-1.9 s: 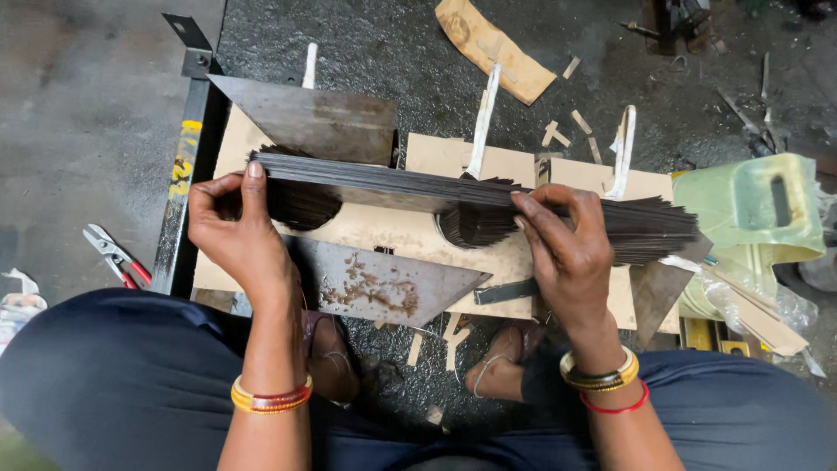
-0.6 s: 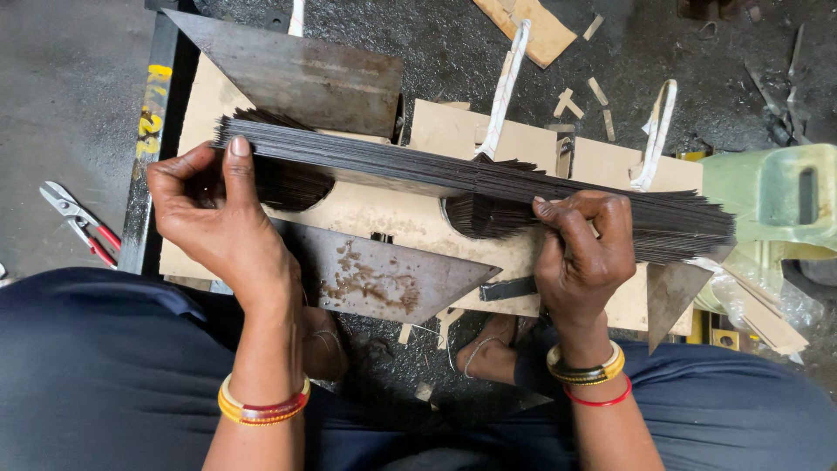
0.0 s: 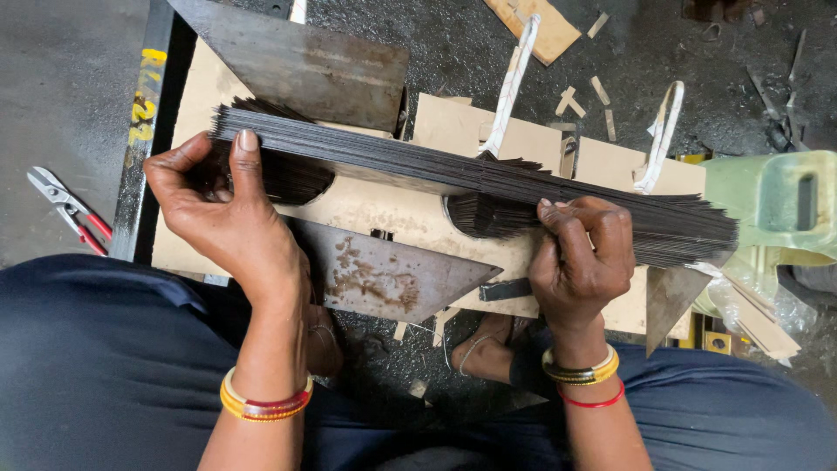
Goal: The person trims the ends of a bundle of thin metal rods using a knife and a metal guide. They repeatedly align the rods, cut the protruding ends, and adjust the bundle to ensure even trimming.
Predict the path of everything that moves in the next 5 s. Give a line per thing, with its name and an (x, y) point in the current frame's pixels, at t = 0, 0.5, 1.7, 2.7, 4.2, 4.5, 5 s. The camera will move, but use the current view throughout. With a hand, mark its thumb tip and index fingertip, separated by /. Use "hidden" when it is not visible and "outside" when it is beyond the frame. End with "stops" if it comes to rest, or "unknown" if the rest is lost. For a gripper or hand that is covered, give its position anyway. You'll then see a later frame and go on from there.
left hand: (247, 136)/(211, 149) (243, 135)/(217, 157) (258, 131)/(236, 143) (277, 223)/(291, 205) (309, 226)/(305, 205) (316, 229)/(310, 202) (344, 248)/(329, 221)
right hand: (551, 208)/(546, 210) (555, 229)/(543, 209) (564, 221)/(545, 203) (385, 313)/(416, 221) (386, 307)/(420, 220) (386, 308)/(427, 218) (410, 305)/(451, 225)

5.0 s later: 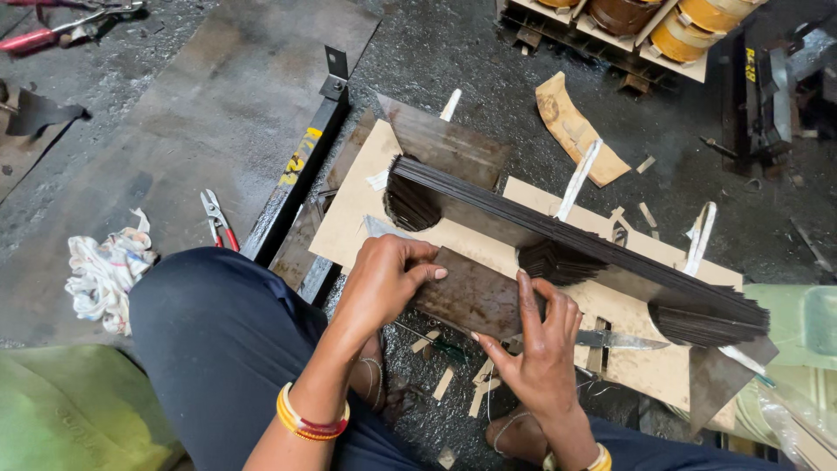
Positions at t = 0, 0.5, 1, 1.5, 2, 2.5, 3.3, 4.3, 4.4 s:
rust-spotted mitred steel sheet: (471, 296) (602, 285) (620, 156) (555, 147) (543, 150) (486, 175) (488, 203) (475, 212) (473, 210)
left hand: (441, 271)/(432, 252) (546, 335)/(558, 310) (488, 263)/(492, 194) (460, 263)/(475, 205) (461, 265)/(477, 205) (429, 228)/(427, 190) (428, 191)/(443, 170) (427, 201)/(434, 183) (428, 207)/(436, 180)
right hand: (475, 340)/(524, 273) (649, 319)/(664, 302) (597, 221)/(604, 207) (562, 206)/(585, 213) (561, 201)/(577, 203) (540, 212)/(538, 189) (551, 233)/(546, 223) (528, 233)/(539, 225) (525, 231)/(537, 220)

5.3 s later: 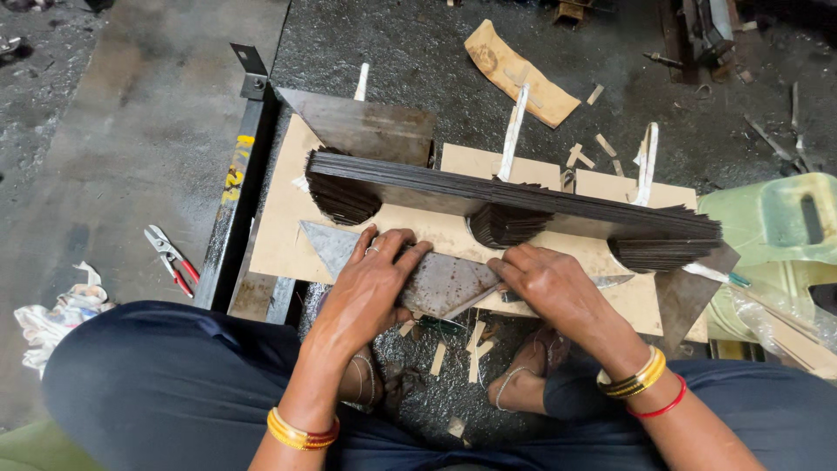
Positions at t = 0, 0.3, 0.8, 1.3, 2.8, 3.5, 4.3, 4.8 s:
mitred steel sheet: (421, 277) (425, 278) (464, 271) (449, 277) (484, 103) (657, 108) (694, 177) (692, 188)
knife with black taped handle: (595, 284) (595, 284) (595, 284) (558, 292) (609, 222) (580, 277) (614, 244) outside
left hand: (406, 318)/(427, 241) (404, 318)/(427, 240) (405, 293)/(447, 238) (392, 297)/(433, 264) (436, 188)/(427, 138) (583, 199)/(624, 160) (602, 215)/(660, 188) (584, 221)/(651, 206)
right hand: (515, 283)/(495, 260) (517, 286)/(496, 257) (545, 289)/(540, 249) (558, 309)/(541, 280) (598, 230)/(609, 204) (576, 271)/(585, 262) (606, 249)/(625, 234) outside

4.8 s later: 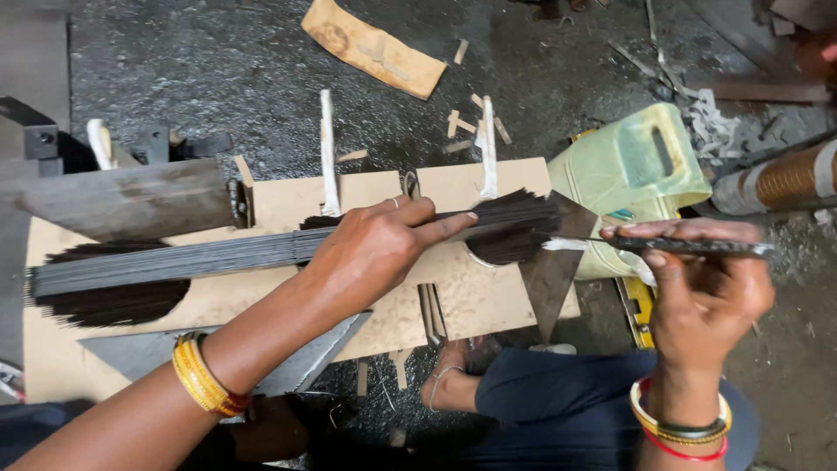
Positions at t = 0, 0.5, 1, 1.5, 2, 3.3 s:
knife with black taped handle: (654, 243) (629, 235) (631, 225) (626, 220) (606, 206) (572, 278)
left hand: (411, 240)/(470, 209) (420, 246)/(472, 213) (423, 245)/(474, 213) (424, 247)/(472, 213) (423, 244)/(472, 214) (445, 251)/(479, 214)
right hand: (655, 240)/(679, 238) (630, 229)/(642, 224) (636, 217)/(651, 214) (628, 216)/(640, 205) (609, 206)/(614, 201) (577, 263)/(577, 262)

